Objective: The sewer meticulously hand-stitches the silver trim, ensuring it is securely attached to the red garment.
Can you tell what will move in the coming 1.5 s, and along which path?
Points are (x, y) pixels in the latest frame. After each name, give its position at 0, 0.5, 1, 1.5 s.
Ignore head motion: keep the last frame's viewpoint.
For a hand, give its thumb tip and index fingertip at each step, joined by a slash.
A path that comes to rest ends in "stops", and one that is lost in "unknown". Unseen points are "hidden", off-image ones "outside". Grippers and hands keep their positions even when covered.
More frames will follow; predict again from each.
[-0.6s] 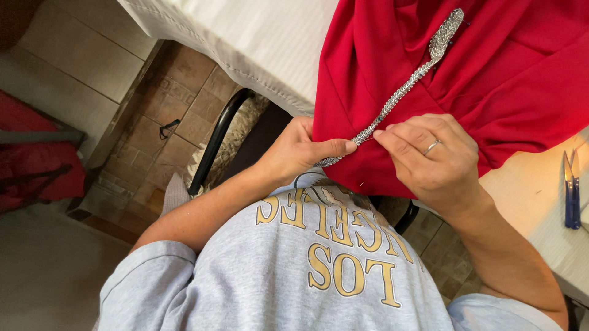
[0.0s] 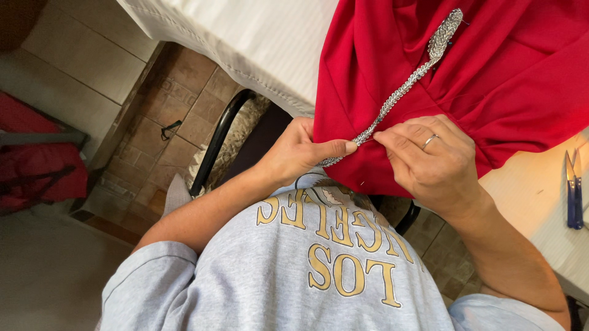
right hand: (392, 128)/(378, 135) (392, 126)/(375, 133) (395, 124)/(379, 131) (375, 136)/(371, 135)

